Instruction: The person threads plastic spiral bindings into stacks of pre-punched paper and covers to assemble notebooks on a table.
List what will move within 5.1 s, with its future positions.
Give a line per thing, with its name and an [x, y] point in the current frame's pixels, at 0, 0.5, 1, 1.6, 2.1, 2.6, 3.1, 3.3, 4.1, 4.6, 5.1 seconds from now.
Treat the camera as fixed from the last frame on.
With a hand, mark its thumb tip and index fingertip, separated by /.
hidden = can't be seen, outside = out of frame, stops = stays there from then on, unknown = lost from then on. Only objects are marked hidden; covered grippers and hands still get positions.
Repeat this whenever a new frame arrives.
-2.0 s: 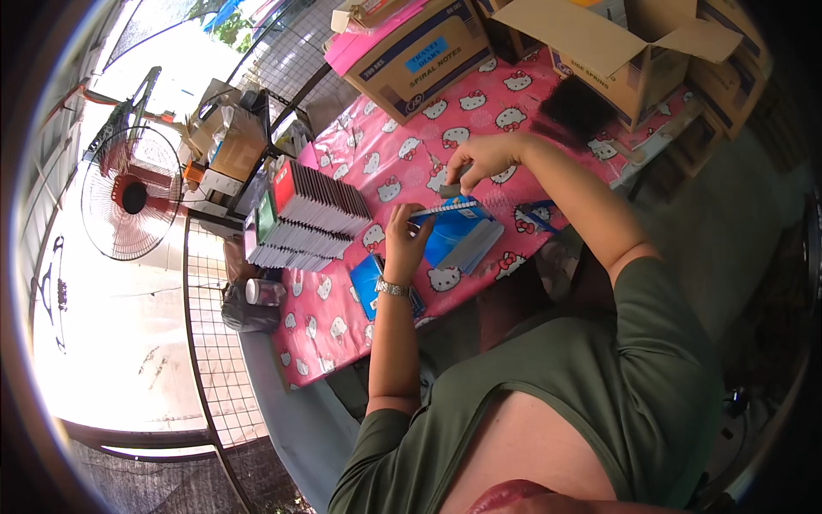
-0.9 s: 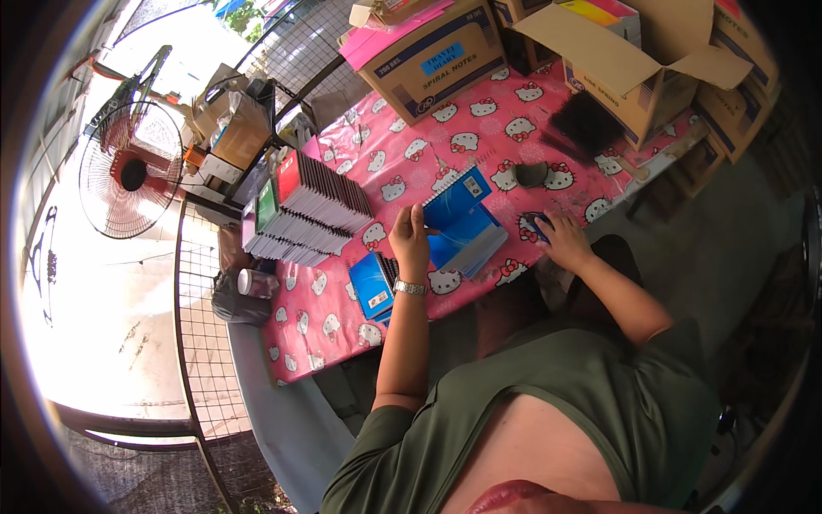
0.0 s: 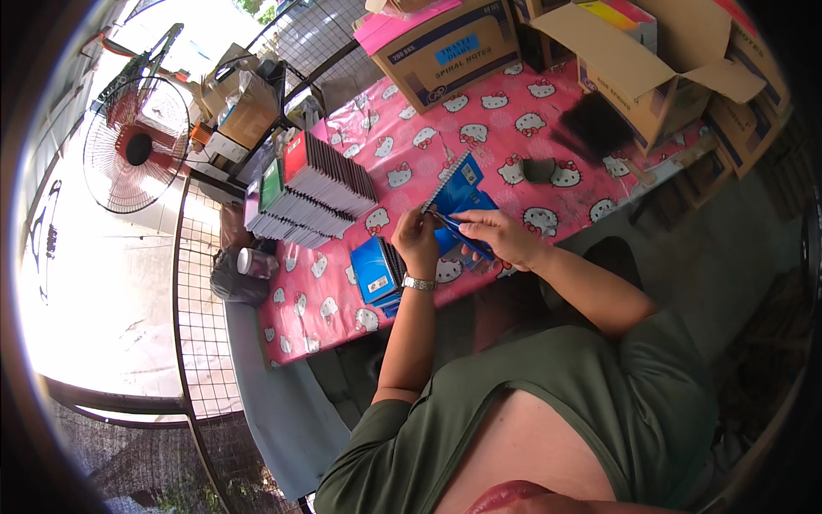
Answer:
blue-handled pliers: [464, 234] [553, 212] stops
blue notebook: [453, 193] [367, 270] stops
blue notebook: [463, 224] [463, 224] [461, 211] [465, 210] [466, 217] [462, 220] [460, 219] [460, 211] [447, 213] stops
black spiral coil: hidden hidden hidden [524, 173] [494, 208] [495, 203] stops
left hand: [429, 211]/[428, 204] [361, 293]/[351, 293] [476, 237]/[473, 225] [469, 231]/[468, 221] [461, 223]/[461, 210] [454, 220]/[451, 206] [454, 220]/[452, 205] [467, 223]/[463, 207] [463, 207]/[460, 197] [467, 207]/[467, 196] [467, 210]/[468, 198]
right hand: [461, 235]/[450, 227] [537, 189]/[540, 178] [571, 138]/[567, 130] [517, 183]/[511, 173] [492, 219]/[490, 204] [481, 214]/[482, 199] [481, 214]/[480, 196] [475, 206]/[479, 178] [496, 188]/[488, 183] [499, 196]/[490, 193] [500, 195]/[484, 190]

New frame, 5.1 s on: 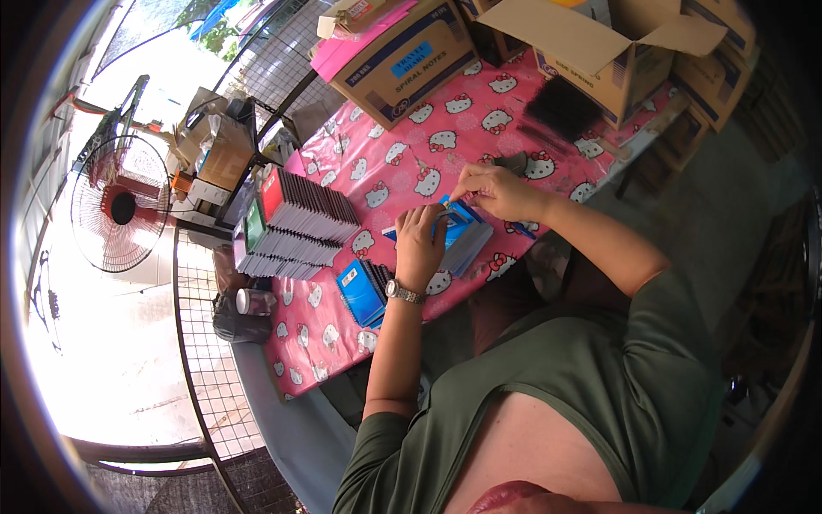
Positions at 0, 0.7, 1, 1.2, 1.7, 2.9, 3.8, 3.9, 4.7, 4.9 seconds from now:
dark green rubber pad: [511, 163] [511, 163] [511, 163] [511, 163] [511, 163] [456, 170] [435, 196] [428, 191] [422, 179] [455, 162]
blue notebook: [424, 226] [426, 228] [424, 228] [425, 228] [425, 232] [424, 222] [439, 217] stops
black spiral coil: [465, 204] [466, 208] [466, 218] [468, 214] [468, 221] [468, 209] [454, 205] [449, 207] [440, 205] [433, 201]
left hand: [443, 220]/[441, 208] [445, 222]/[446, 213] [441, 225]/[443, 216] [442, 224]/[445, 215] [441, 232]/[446, 223] [441, 220]/[429, 211] [421, 217]/[413, 207] stops
right hand: [472, 200]/[454, 198] [471, 207]/[454, 202] [475, 215]/[459, 212] [474, 212]/[457, 210] [474, 217]/[455, 222] [464, 179]/[448, 175] [451, 198]/[434, 195] [447, 195]/[431, 194] [425, 184]/[418, 190] [468, 179]/[469, 163]

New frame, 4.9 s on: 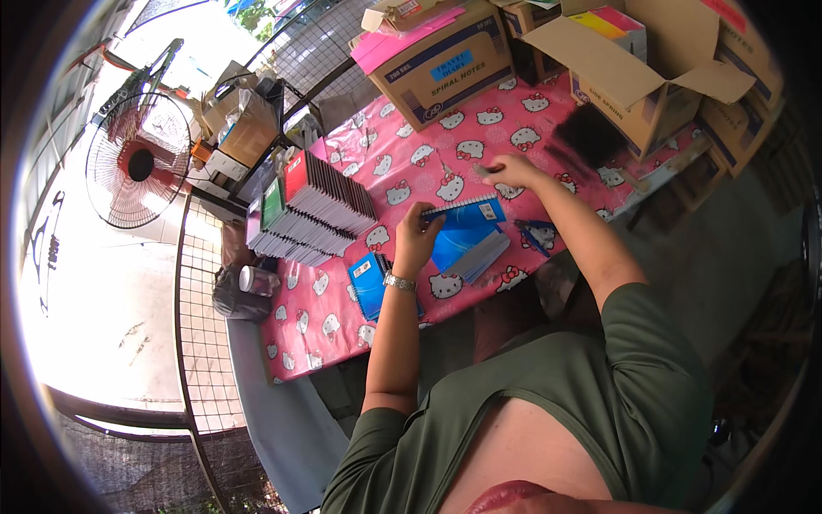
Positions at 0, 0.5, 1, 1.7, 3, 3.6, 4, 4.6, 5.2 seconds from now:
dark green rubber pad: [484, 171] [523, 179] stops
blue-handled pliers: [533, 234] [523, 218] [466, 247] [571, 225] stops
blue notebook: [465, 217] [454, 197] [454, 201] [376, 280] stops
blue notebook: [460, 247] [460, 247] [460, 247] [460, 247] [472, 231] [454, 221] [454, 231] stops
black spiral coil: [460, 204] [446, 189] [454, 194] hidden hidden hidden hidden hidden hidden
black spiral coil: hidden hidden hidden hidden [506, 224] [487, 201] [482, 221] stops
left hand: [445, 214]/[438, 207] [432, 217]/[429, 211] [433, 229]/[428, 216] [439, 238]/[432, 226] [467, 239]/[468, 229] [451, 218]/[449, 206] [457, 226]/[455, 218] stops
right hand: [494, 189]/[497, 174] [517, 235]/[518, 205] [464, 244]/[454, 235] [568, 170]/[569, 161] [511, 211]/[501, 212] [492, 201]/[476, 191] [489, 216]/[478, 217] [488, 224]/[477, 220] [491, 211]/[478, 206]

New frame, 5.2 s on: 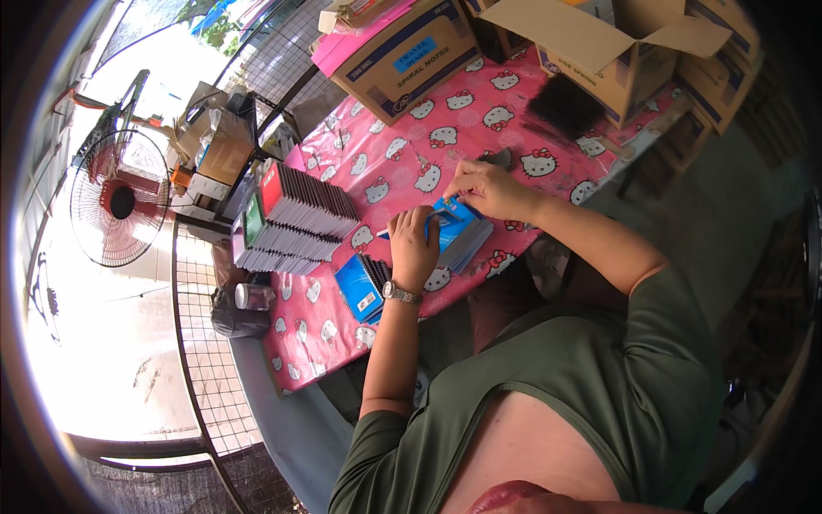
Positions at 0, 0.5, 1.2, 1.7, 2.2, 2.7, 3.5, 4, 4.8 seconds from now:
dark green rubber pad: [497, 159] [497, 159] [459, 196] [450, 186] [431, 199] [507, 161] [497, 163] stops
blue-handled pliers: [532, 209] [532, 209] [532, 209] [532, 209] [532, 209] [532, 209] [440, 249] [526, 211] [526, 211]
blue notebook: [421, 226] [422, 229] [438, 217] [437, 220] [437, 220] [445, 205] [439, 201] [353, 293] [354, 286]
black spiral coil: [460, 206] [459, 216] [486, 200] [462, 210] [446, 209] [439, 193] [434, 191] hidden hidden
left hand: [433, 218]/[431, 211] [444, 222]/[435, 208] [444, 222]/[431, 211] [432, 225]/[421, 210] [416, 221]/[408, 210] [413, 215]/[408, 208] [415, 228]/[409, 218] [349, 312]/[341, 308] [457, 235]/[452, 226]
right hand: [464, 200]/[449, 197] [458, 217]/[447, 198] [471, 190]/[447, 195] [469, 188]/[442, 191] [443, 189]/[424, 194] [499, 178]/[503, 145] [446, 244]/[436, 233] [519, 187]/[518, 172] [527, 148]/[514, 138]

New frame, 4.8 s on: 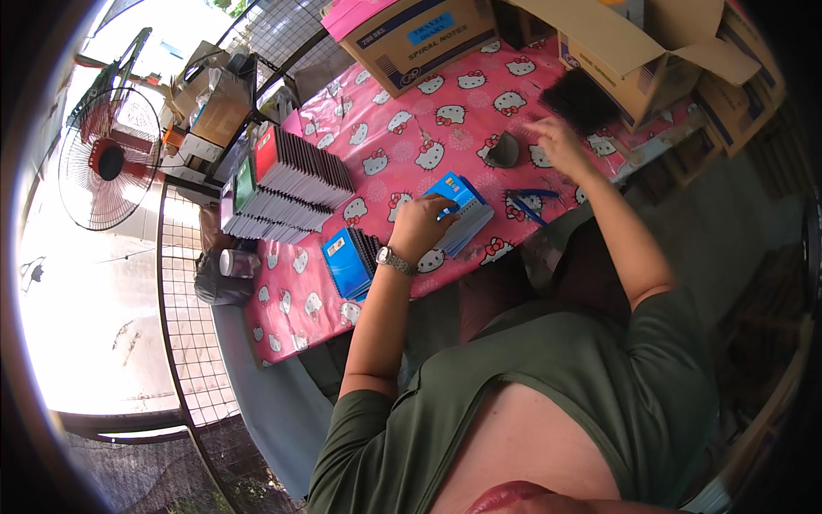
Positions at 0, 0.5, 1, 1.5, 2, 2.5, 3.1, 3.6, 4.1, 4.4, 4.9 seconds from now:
blue notebook: [450, 203] [451, 202] [450, 206] [444, 209] [443, 208] [440, 205] [428, 196] stops
black spiral coil: [529, 131] [497, 174] [477, 202] [477, 191] [476, 197] [472, 189] [469, 176] [476, 180] [474, 183] [472, 185] [471, 196]
left hand: [456, 218]/[452, 207] [456, 217]/[453, 207] [444, 207]/[443, 193] [448, 216]/[438, 196] [444, 214]/[434, 194] [444, 213]/[435, 191] [435, 192]/[437, 180] [446, 191]/[443, 184] [451, 192]/[448, 184] [450, 193]/[446, 185] [452, 200]/[450, 185]
right hand: [537, 137]/[526, 125] [494, 179]/[488, 173] [474, 213]/[470, 195] [465, 195]/[465, 186] [468, 200]/[461, 182] [470, 203]/[456, 185] [467, 173]/[456, 167] [479, 176]/[469, 173] [482, 180]/[468, 175] [479, 181]/[466, 176] [466, 193]/[458, 171]

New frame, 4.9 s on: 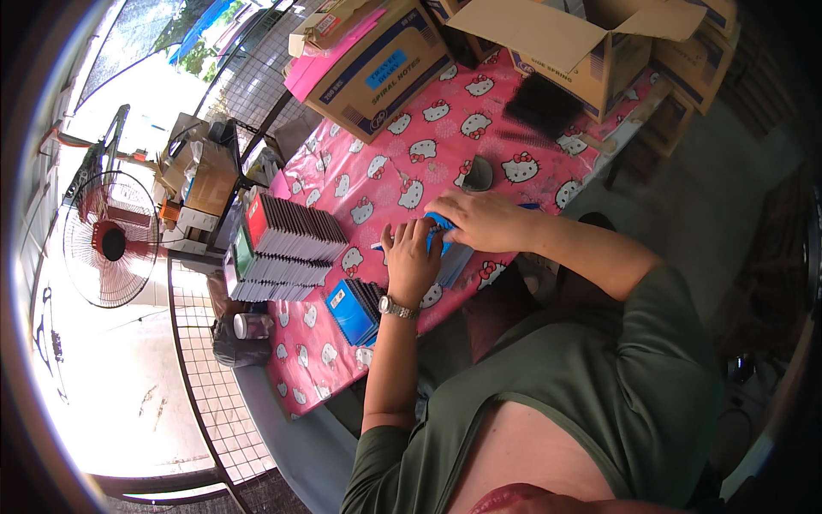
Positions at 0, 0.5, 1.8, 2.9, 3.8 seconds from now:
dark green rubber pad: [478, 173] [433, 188] [472, 167] [483, 178] [483, 178]
blue-handled pliers: [528, 207] [528, 207] [528, 207] [413, 271] [500, 223]
blue notebook: [415, 239] [410, 243] [430, 229] [414, 215] [345, 313]
black spiral coil: [448, 230] [453, 225] [425, 218] [411, 212] hidden
left hand: [433, 236]/[428, 223] [427, 241]/[414, 229] [410, 231]/[400, 222] [394, 252]/[387, 243] [448, 258]/[440, 246]
right hand: [443, 228]/[431, 208] [447, 199]/[431, 194] [474, 187]/[468, 164] [438, 269]/[427, 249] [516, 133]/[514, 131]

